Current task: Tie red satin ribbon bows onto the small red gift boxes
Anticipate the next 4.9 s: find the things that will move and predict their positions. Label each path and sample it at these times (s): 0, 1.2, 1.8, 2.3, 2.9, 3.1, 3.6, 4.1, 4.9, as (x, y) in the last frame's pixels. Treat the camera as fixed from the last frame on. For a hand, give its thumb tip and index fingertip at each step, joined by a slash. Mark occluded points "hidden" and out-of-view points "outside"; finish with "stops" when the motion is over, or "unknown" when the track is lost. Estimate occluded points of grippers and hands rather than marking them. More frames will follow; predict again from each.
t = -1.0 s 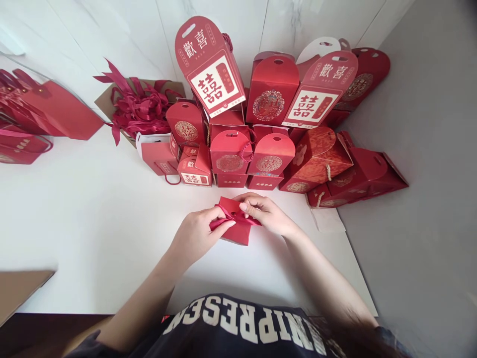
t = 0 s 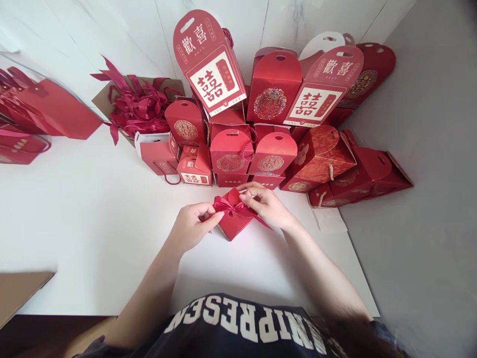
small square red gift box: (233, 215) (240, 220) (238, 214) (239, 217) (237, 219) (238, 216) (236, 220) (236, 221) (234, 228)
red satin ribbon bow: (233, 208) (238, 212) (236, 209) (240, 213) (238, 214) (238, 210) (237, 215) (235, 215) (240, 222)
left hand: (223, 213)/(210, 227) (231, 223)/(228, 233) (230, 222)/(219, 235) (232, 227)/(219, 235) (230, 234)/(222, 243) (231, 225)/(223, 230) (233, 217)/(231, 224) (232, 217)/(223, 231) (237, 220)/(233, 220)
right hand: (241, 196)/(249, 208) (241, 196)/(249, 205) (245, 200)/(251, 207) (243, 203)/(253, 208) (244, 197)/(253, 207) (243, 201)/(252, 208) (241, 212)/(251, 215) (238, 208)/(249, 212) (240, 210)/(248, 218)

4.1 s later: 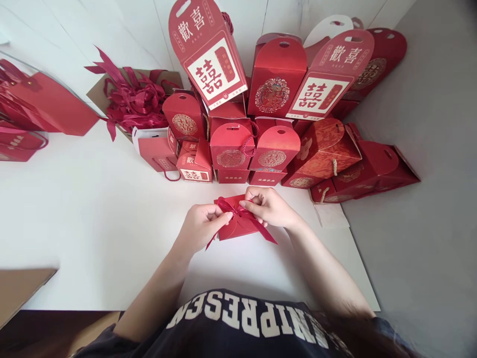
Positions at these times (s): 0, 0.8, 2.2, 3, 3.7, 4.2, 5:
small square red gift box: (237, 218) (235, 225) (234, 219) (227, 217) (232, 219) (231, 223) (234, 230)
red satin ribbon bow: (236, 212) (240, 219) (235, 213) (230, 212) (235, 211) (232, 215) (233, 226)
left hand: (233, 214)/(224, 228) (238, 216)/(234, 217) (221, 218)/(215, 218) (223, 211)/(202, 218) (230, 212)/(209, 222) (224, 213)/(208, 226) (232, 229)/(209, 226)
right hand: (239, 205)/(250, 209) (241, 206)/(249, 214) (251, 197)/(250, 196) (245, 217)/(240, 219) (258, 261)/(256, 266) (248, 210)/(244, 199) (252, 201)/(246, 202)

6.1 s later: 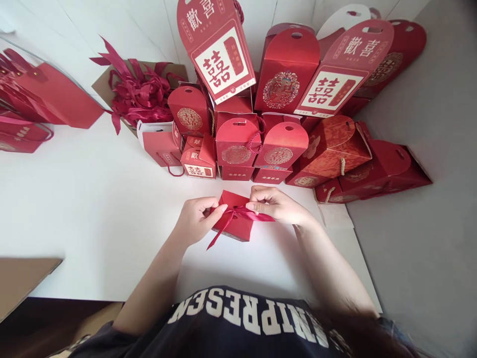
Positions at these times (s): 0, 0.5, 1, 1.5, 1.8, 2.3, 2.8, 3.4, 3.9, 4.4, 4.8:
small square red gift box: (234, 216) (226, 216) (224, 221) (227, 219) (232, 220) (232, 218) (234, 221) (236, 222) (180, 190) (124, 173) (131, 190)
red satin ribbon bow: (236, 211) (226, 211) (224, 215) (225, 214) (231, 216) (231, 214) (232, 213) (234, 211) (181, 188) (125, 166) (121, 157)
left hand: (223, 206)/(206, 217) (211, 200)/(204, 198) (211, 221)/(213, 221) (218, 214)/(212, 225) (221, 215)/(212, 227) (219, 215)/(209, 226) (200, 234)/(198, 236) (229, 241)/(216, 198) (196, 201)/(160, 175) (152, 193)/(113, 174) (88, 200)/(122, 179)
right hand: (247, 205)/(255, 216) (240, 214)/(246, 224) (238, 214)/(244, 223) (237, 211)/(251, 220) (241, 207)/(256, 215) (243, 206)/(256, 215) (252, 191)/(252, 201) (253, 188)/(250, 194) stops

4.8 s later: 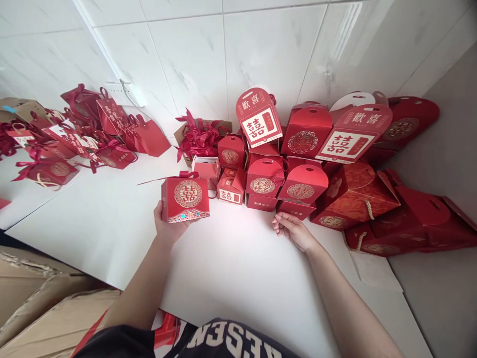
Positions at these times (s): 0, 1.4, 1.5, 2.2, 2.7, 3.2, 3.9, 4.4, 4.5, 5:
small square red gift box: (186, 199) (97, 166) stops
red double-happiness gift box with cord handles: (259, 118) (259, 118) (259, 118) (236, 64) (257, 245) (256, 257) (257, 249) (255, 247) (258, 246) (263, 227)
left hand: (160, 201)/(180, 191) (187, 136)/(160, 118) (203, 130)/(188, 114) (212, 75)/(202, 77) (240, 231)/(243, 223) (252, 258)/(253, 256) (248, 267)/(250, 270) (235, 243)/(231, 239) (235, 237)/(234, 241) (231, 231)/(247, 212)
right hand: (277, 217)/(274, 224) (276, 212)/(273, 220) (276, 212)/(273, 220) (275, 212)/(271, 218) (275, 216)/(273, 222) (277, 255)/(271, 254) (305, 221)/(303, 223) (272, 244)/(273, 249) (280, 243)/(278, 251) (295, 241)/(289, 246)

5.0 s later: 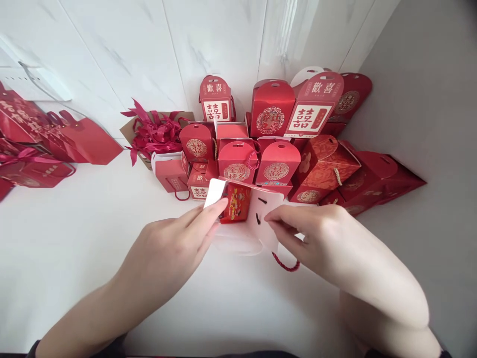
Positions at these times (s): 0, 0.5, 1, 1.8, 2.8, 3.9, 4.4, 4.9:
red double-happiness gift box with cord handles: (244, 217) (239, 242) (238, 225) (239, 228) (232, 222) (236, 221) stops
long red satin ribbon: hidden hidden hidden hidden (127, 144) (229, 254) (221, 202) (242, 224)
left hand: (207, 231)/(223, 204) (240, 270)/(247, 207) (230, 241)/(236, 189) (232, 215)/(243, 213) (123, 142)/(123, 145) (212, 253)/(224, 274) (146, 150)/(177, 178) unknown
right hand: (281, 224)/(276, 231) (251, 232)/(248, 230) (252, 229)/(246, 217) (246, 243)/(245, 212) (245, 231)/(245, 215) (238, 270)/(215, 225) (249, 250)/(249, 260) (283, 254)/(309, 255)

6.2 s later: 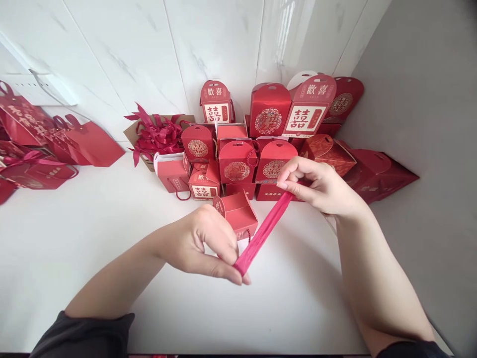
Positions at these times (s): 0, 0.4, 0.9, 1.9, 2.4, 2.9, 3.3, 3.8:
long red satin ribbon: (264, 232) (269, 248) (242, 234) (273, 264) (305, 208) (285, 236) (263, 212) (282, 224)
left hand: (238, 288)/(259, 294) (231, 306)/(240, 284) (233, 237)/(228, 244) (236, 223)/(224, 233) (216, 233)/(208, 234) (234, 231)/(232, 236) (238, 216)/(242, 211) (244, 225)/(242, 216)
right hand: (283, 187)/(286, 186) (298, 200)/(297, 203) (249, 241)/(242, 250) outside/(323, 350) unknown

